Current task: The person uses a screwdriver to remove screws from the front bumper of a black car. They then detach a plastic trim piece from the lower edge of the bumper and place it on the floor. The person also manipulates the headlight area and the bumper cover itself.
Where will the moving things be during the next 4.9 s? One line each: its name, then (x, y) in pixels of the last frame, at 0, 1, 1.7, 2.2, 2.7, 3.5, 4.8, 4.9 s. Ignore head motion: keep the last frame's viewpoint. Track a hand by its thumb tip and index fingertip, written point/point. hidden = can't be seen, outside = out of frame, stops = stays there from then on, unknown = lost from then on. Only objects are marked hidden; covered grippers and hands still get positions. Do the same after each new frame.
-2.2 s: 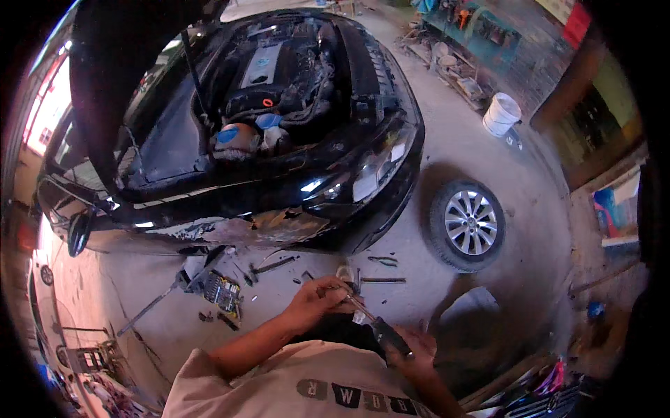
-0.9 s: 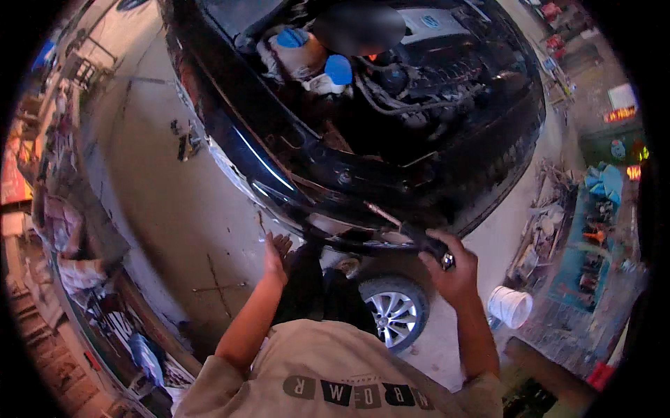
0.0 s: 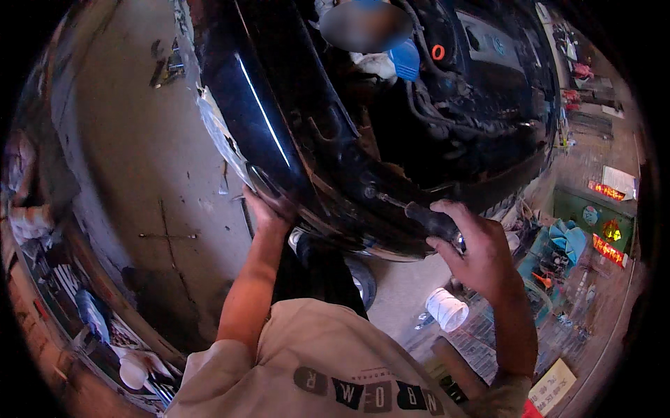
black-handled screwdriver with ratchet: (425, 216) (422, 212) (419, 215) (423, 211) (461, 173) (467, 242) (447, 260) (447, 259)
left hand: (242, 185)/(270, 169) (267, 209)/(301, 206) (272, 204)/(299, 198) (272, 209)/(299, 207) (270, 211)/(294, 206) (346, 212)/(344, 198) (358, 210)/(354, 204) (359, 210)/(354, 204)
right hand: (435, 238)/(437, 207) (433, 234)/(436, 198) (430, 241)/(438, 210) (438, 231)/(446, 203) (486, 192)/(473, 184) (452, 255)/(454, 250) (431, 264)/(443, 253) (433, 264)/(443, 254)

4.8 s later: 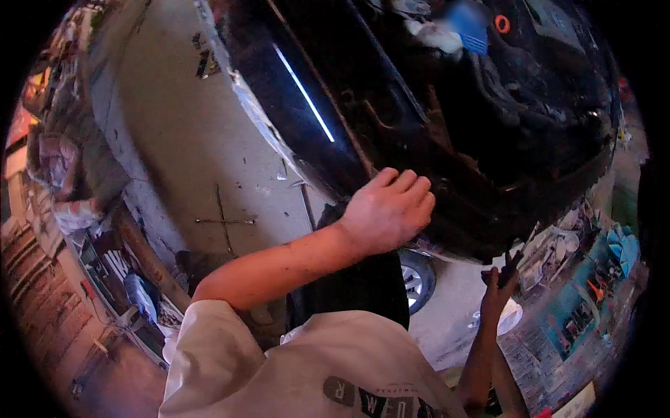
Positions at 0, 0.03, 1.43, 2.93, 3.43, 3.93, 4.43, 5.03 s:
black-handled screwdriver with ratchet: (513, 265) (513, 265) hidden (493, 263) (491, 244) (488, 232) (488, 235) (488, 229)
left hand: (425, 210)/(421, 202) (425, 210)/(420, 202) (422, 215)/(416, 209) (417, 207)/(406, 206) (412, 209)/(412, 203) (419, 207)/(412, 206) (418, 207)/(409, 206) (403, 218)/(409, 209)
right hand: (496, 269)/(509, 257) (498, 270)/(510, 258) (501, 256)/(498, 244) (497, 296)/(515, 266) (500, 271)/(511, 265) (484, 263)/(511, 254) (497, 278)/(508, 231) (500, 271)/(508, 230)

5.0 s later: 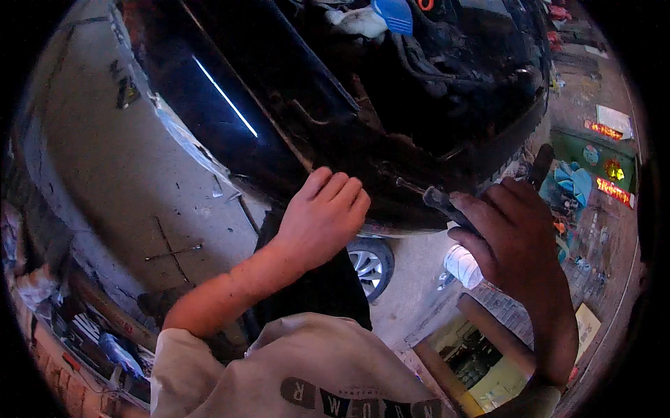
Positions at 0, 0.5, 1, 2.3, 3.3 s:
black-handled screwdriver with ratchet: (442, 202) (478, 258) (441, 265) (446, 257) (491, 261)
left hand: (351, 209)/(356, 199) (247, 216)/(259, 207) (242, 192)/(268, 177) (247, 195)/(278, 171) (243, 198)/(267, 173)
right hand: (463, 237)/(463, 198) (491, 230)/(493, 229) (440, 246)/(454, 220) (440, 237)/(444, 218) (503, 231)/(491, 230)

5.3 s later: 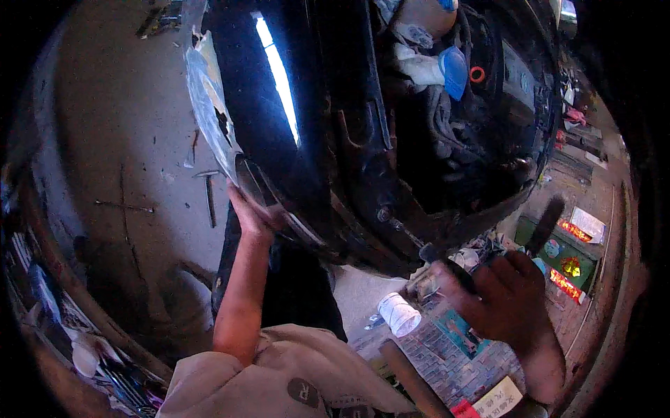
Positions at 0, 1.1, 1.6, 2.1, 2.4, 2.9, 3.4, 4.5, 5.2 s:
black-handled screwdriver with ratchet: (438, 259) (434, 245) (435, 243) (432, 248) (446, 242) (432, 158) (427, 155) (505, 123) (484, 117)
left hand: (227, 179)/(256, 165) (232, 188)/(257, 171) (233, 187)/(263, 173) (228, 187)/(257, 172) (231, 189)/(258, 174) (232, 189)/(260, 174) (232, 189)/(258, 175) (228, 179)/(270, 166) (233, 174)/(263, 168)
right hand: (451, 290)/(458, 260) (455, 251)/(463, 250) (452, 267)/(458, 252) (452, 245)/(461, 259) (459, 240)/(477, 235) (447, 175)/(466, 152) (445, 171)/(464, 148) (538, 146)/(537, 102) unknown

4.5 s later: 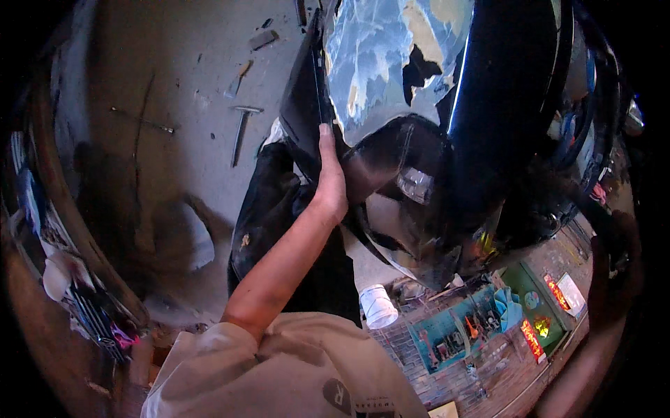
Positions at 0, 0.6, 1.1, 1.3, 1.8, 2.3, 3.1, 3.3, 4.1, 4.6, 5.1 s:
black-handled screwdriver with ratchet: (591, 209) (589, 201) (586, 194) (586, 197) (574, 190) (570, 191) (571, 196) (572, 191) (566, 194) (568, 192) (570, 189)
left hand: (321, 126)/(361, 130) (335, 124)/(352, 129) (335, 125)/(352, 132) (338, 122)/(360, 133) (318, 129)/(348, 134) (327, 127)/(349, 135) (322, 128)/(352, 135) (322, 129)/(350, 135) (329, 130)/(363, 142) (329, 133)/(364, 146) (333, 139)/(364, 152)

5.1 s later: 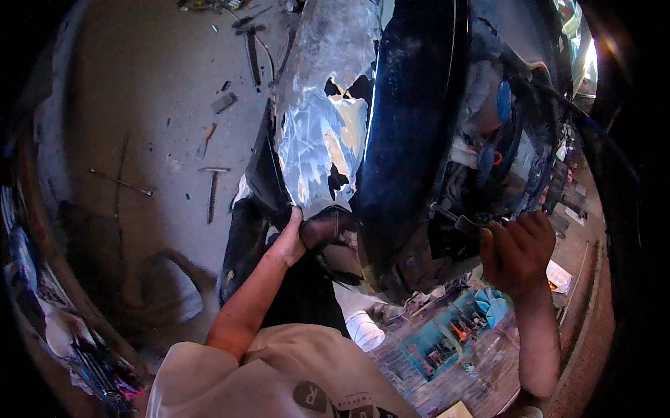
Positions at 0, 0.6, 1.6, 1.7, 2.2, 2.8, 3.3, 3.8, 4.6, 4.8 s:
black-handled screwdriver with ratchet: (468, 227) (471, 228) (462, 308) (458, 306) (459, 308) (458, 307) (456, 308) (455, 309) (468, 303) (467, 298)
left hand: (295, 204)/(322, 209) (289, 202)/(317, 206) (271, 193)/(289, 206) (265, 200)/(278, 208) (248, 255)/(243, 259) (355, 316)/(351, 309) (431, 281)/(437, 274) (433, 278)/(435, 273) (436, 274)/(439, 270) (437, 274)/(438, 270)
right hand: (487, 232)/(494, 228) (490, 227)/(499, 235) (464, 317)/(469, 310) (459, 315)/(466, 308) (463, 313)/(467, 310) (464, 312)/(466, 309) (457, 314)/(463, 311) (455, 317)/(463, 310) (466, 308)/(479, 299) (464, 305)/(478, 295)

